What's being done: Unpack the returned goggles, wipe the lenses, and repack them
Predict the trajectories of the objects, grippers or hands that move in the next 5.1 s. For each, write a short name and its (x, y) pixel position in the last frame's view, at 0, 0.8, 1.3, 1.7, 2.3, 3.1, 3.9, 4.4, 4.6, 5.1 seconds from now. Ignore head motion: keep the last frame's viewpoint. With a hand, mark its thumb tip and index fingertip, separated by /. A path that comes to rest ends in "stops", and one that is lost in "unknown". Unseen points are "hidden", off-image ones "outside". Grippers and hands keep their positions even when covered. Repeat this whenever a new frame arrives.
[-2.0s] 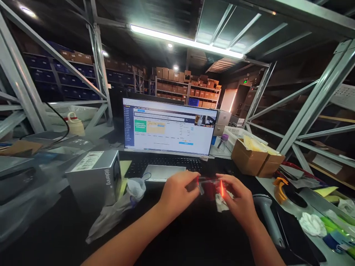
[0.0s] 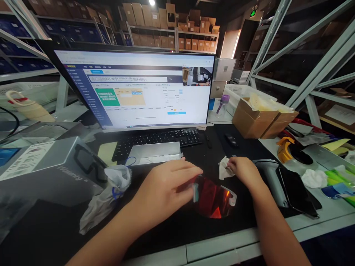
red mirrored goggles: (214, 198) (205, 190) (204, 189) (206, 204) (207, 199) (208, 199) (215, 165) (223, 168) stops
white cleaning cloth: (226, 168) (243, 164) (221, 189) (206, 207) (240, 167) (212, 198) (222, 178) (231, 175) (234, 173) (230, 174)
left hand: (189, 183)/(205, 175) (188, 176)/(202, 170) (193, 177)/(204, 173) (201, 182)/(210, 179) (192, 180)/(205, 176) (200, 178)/(212, 168) (214, 189)/(217, 197) (218, 190)/(217, 199) (218, 191)/(219, 197) (217, 189)/(216, 198)
right hand: (229, 163)/(229, 167) (261, 161)/(256, 168) (230, 185)/(233, 203) (214, 198)/(215, 183) (247, 155)/(242, 160) (214, 198)/(232, 195) (225, 178)/(237, 183) (240, 169)/(241, 175) (245, 162)/(245, 170) (237, 169)/(241, 175)

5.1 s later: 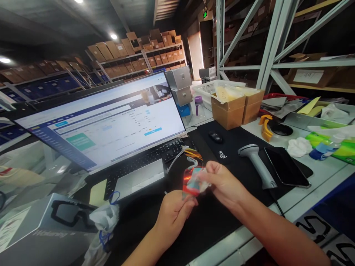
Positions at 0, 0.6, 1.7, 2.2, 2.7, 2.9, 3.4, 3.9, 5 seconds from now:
white cleaning cloth: (199, 180) (191, 188) (196, 179) (199, 181) (203, 180) (204, 179) (188, 190) (195, 189) (182, 190)
left hand: (192, 200)/(196, 208) (188, 197)/(187, 213) (190, 199)/(189, 208) (182, 202)/(180, 214) (180, 201)/(183, 195) (189, 202)/(175, 168) (179, 197)/(180, 189) (178, 195)/(187, 189) (187, 201)/(186, 198)
right hand: (198, 176)/(213, 176) (186, 195)/(205, 189) (196, 174)/(215, 174) (199, 176)/(217, 169) (204, 170)/(222, 166) (201, 179)/(225, 172) (181, 206)/(207, 196) (188, 202)/(210, 182) (183, 199)/(192, 184)

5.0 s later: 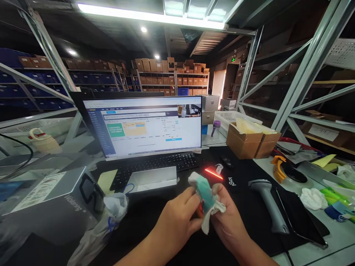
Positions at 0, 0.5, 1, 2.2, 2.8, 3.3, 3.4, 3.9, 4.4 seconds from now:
red mirrored goggles: (209, 189) (227, 201) (218, 194) (223, 200) (221, 201) (222, 202) (224, 202) (221, 200) (208, 188)
white cleaning cloth: (206, 198) (222, 198) (214, 206) (216, 204) (217, 199) (217, 206) (219, 207) (228, 197) (249, 184)
left hand: (202, 212)/(204, 208) (201, 224)/(211, 225) (196, 216)/(207, 209) (204, 223)/(209, 229) (200, 221)/(209, 220) (199, 225)/(209, 224) (199, 225)/(210, 223) (199, 225)/(209, 224) (187, 204)/(198, 199)
right hand: (210, 205)/(213, 195) (223, 196)/(233, 196) (210, 211)/(225, 206) (212, 209)/(231, 211) (224, 199)/(221, 188) (213, 214)/(224, 209) (216, 217)/(225, 208) (233, 189)/(232, 188) (244, 191)/(247, 190)

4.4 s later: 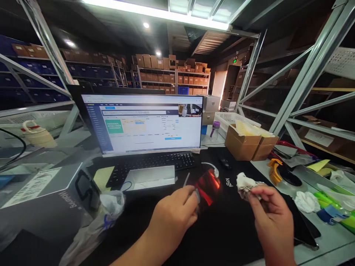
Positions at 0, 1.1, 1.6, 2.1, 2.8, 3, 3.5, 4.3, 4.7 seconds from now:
red mirrored goggles: (206, 188) (209, 195) (207, 213) (218, 231) (211, 230) (215, 227) (199, 177) (212, 197) (209, 188)
white cleaning cloth: (247, 186) (232, 178) (206, 197) (232, 239) (213, 253) (231, 233) (211, 211) (220, 201) (207, 204)
left hand: (185, 204)/(196, 199) (184, 209)/(195, 209) (189, 216)/(195, 222) (194, 230)/(200, 233) (192, 234)/(200, 236) (190, 230)/(199, 232) (182, 206)/(189, 200) (188, 213)/(206, 206) (194, 208)/(202, 201)
right hand: (242, 192)/(245, 191) (239, 176)/(238, 174) (211, 218)/(197, 210) (224, 237)/(234, 223) (212, 239)/(229, 234) (224, 227)/(242, 215) (226, 203)/(237, 209) (216, 185)/(233, 192) (206, 197)/(217, 200)

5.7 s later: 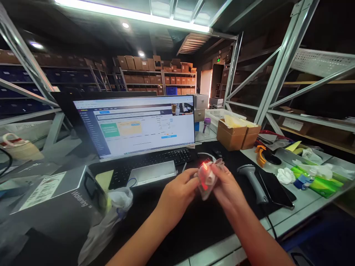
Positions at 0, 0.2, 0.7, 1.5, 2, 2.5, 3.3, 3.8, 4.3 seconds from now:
red mirrored goggles: (206, 171) (199, 169) (198, 196) (143, 154) (168, 165) (193, 175) (183, 190) (190, 169) (203, 163)
white cleaning cloth: (209, 180) (228, 175) (211, 207) (214, 181) stops
white drawstring pouch: (108, 221) (108, 221) (108, 221) (108, 221) (108, 221) (108, 221) (108, 221) (118, 206) (151, 196)
left hand: (189, 187)/(201, 183) (179, 185)/(189, 186) (191, 203)/(195, 207) (160, 163)/(151, 162) (195, 199)/(188, 185) (166, 182)/(167, 190) (163, 200)/(160, 191) (121, 205)/(118, 218) (149, 202)/(153, 198)
right hand: (209, 168)/(213, 172) (232, 166)/(232, 171) (202, 205)/(212, 203) (184, 185)/(179, 169) unknown

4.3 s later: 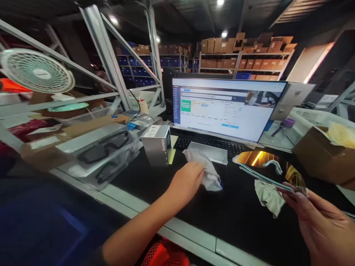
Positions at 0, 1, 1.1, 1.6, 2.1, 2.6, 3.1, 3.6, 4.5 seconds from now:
red mirrored goggles: (270, 170) (236, 199) (234, 198) (224, 207) (217, 204) (217, 205) (215, 199) (210, 203) (192, 184)
white drawstring pouch: (204, 168) (198, 165) (198, 165) (196, 167) (198, 168) (197, 157) (209, 169) (206, 173) (189, 175)
left hand: (202, 172)/(206, 171) (199, 188)/(203, 188) (200, 190)/(204, 191) (194, 189)/(198, 195) (195, 175)/(195, 184) (210, 181)/(214, 184) (194, 171)/(197, 171) (201, 190)/(205, 192) (188, 202)/(192, 211)
right hand: (294, 199)/(295, 190) (253, 226)/(251, 219) (249, 226)/(246, 218) (248, 235)/(246, 224) (238, 227)/(234, 218) (240, 227)/(235, 216) (236, 218)/(230, 210) (225, 224)/(218, 218) (208, 196)/(203, 191)

